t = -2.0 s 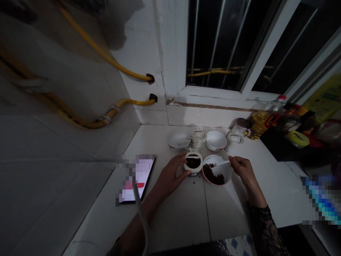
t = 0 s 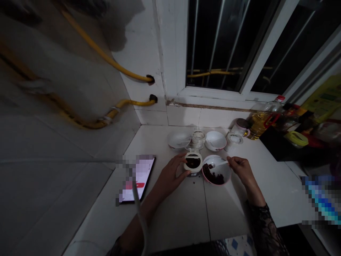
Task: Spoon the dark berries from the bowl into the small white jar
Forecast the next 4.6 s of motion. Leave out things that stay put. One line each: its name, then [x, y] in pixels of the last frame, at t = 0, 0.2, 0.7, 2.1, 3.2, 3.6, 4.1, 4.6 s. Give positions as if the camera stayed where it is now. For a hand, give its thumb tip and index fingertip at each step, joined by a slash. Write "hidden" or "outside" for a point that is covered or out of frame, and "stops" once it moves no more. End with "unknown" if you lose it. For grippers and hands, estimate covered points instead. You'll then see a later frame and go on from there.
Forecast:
small white plastic spoon: [218, 164] [218, 164] [207, 159] [218, 164] [202, 160] [197, 163] [201, 162] [219, 164]
right hand: [226, 156]/[230, 167] [226, 156]/[229, 167] [217, 156]/[217, 163] [224, 156]/[227, 166] [210, 158]/[211, 164] [203, 161]/[205, 166] [209, 160]/[209, 165] [222, 157]/[224, 165]

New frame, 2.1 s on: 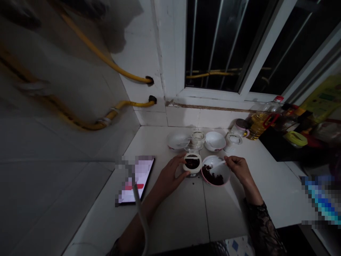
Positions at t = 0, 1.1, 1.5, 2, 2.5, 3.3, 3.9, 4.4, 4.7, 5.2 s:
small white plastic spoon: [217, 165] [201, 160] [197, 164] [200, 163] [218, 164] [218, 164] [218, 158] [206, 158] [217, 162] [217, 163]
right hand: [224, 156]/[227, 166] [209, 158]/[210, 164] [202, 162]/[204, 166] [208, 161]/[208, 166] [221, 157]/[223, 165] [222, 156]/[225, 165] [225, 151]/[228, 161] [216, 156]/[215, 161] [222, 156]/[224, 163] [222, 156]/[226, 163]

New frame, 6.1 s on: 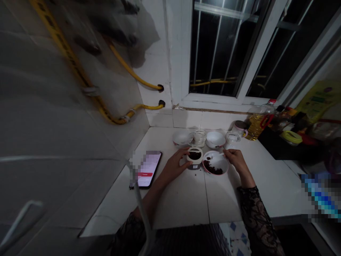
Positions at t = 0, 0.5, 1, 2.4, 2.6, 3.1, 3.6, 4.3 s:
small white plastic spoon: [216, 156] [203, 154] [218, 156] [216, 157] [216, 157] [216, 156] [202, 154] [216, 162]
right hand: [221, 149]/[226, 158] [211, 151]/[211, 157] [223, 150]/[225, 157] [222, 150]/[225, 159] [221, 150]/[225, 159] [222, 149]/[226, 158] [209, 152]/[209, 158] [219, 156]/[223, 163]

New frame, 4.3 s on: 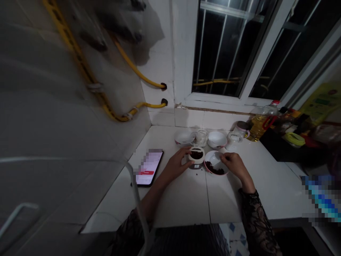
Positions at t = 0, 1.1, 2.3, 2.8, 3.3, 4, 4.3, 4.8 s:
small white plastic spoon: [217, 162] [218, 159] [223, 159] [219, 161] [219, 158] [219, 155] [209, 151] [222, 159]
right hand: [221, 156]/[224, 164] [224, 152]/[227, 161] [229, 153]/[231, 159] [220, 153]/[221, 161] [224, 151]/[227, 160] [225, 149]/[228, 159] [218, 147]/[218, 156] [227, 153]/[230, 161]

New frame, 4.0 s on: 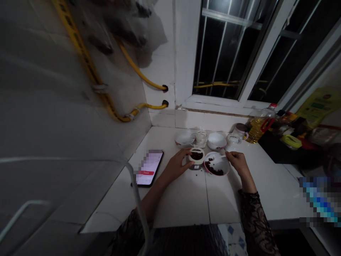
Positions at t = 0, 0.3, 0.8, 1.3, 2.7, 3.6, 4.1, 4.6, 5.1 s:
small white plastic spoon: [218, 156] [209, 152] [221, 160] [219, 162] [219, 157] [220, 154] [217, 163] [218, 160] [218, 160]
right hand: [224, 150]/[227, 160] [218, 148]/[217, 157] [226, 154]/[229, 162] [224, 154]/[227, 163] [226, 150]/[229, 159] [227, 150]/[229, 159] [219, 155]/[221, 163] [223, 153]/[228, 162] [223, 153]/[227, 162]

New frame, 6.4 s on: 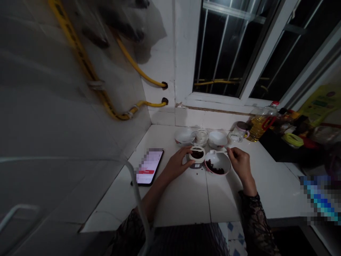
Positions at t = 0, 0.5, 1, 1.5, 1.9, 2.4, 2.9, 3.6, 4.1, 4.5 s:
small white plastic spoon: [220, 151] [218, 163] [222, 159] [221, 160] [221, 159] [220, 155] [207, 152] [217, 161] [220, 161] [220, 159]
right hand: [227, 149]/[227, 157] [222, 157]/[226, 165] [227, 152]/[231, 162] [226, 152]/[232, 162] [226, 153]/[232, 162] [227, 148]/[231, 158] [213, 153]/[213, 158] [221, 155]/[225, 164] [225, 152]/[229, 162] [225, 152]/[230, 161]

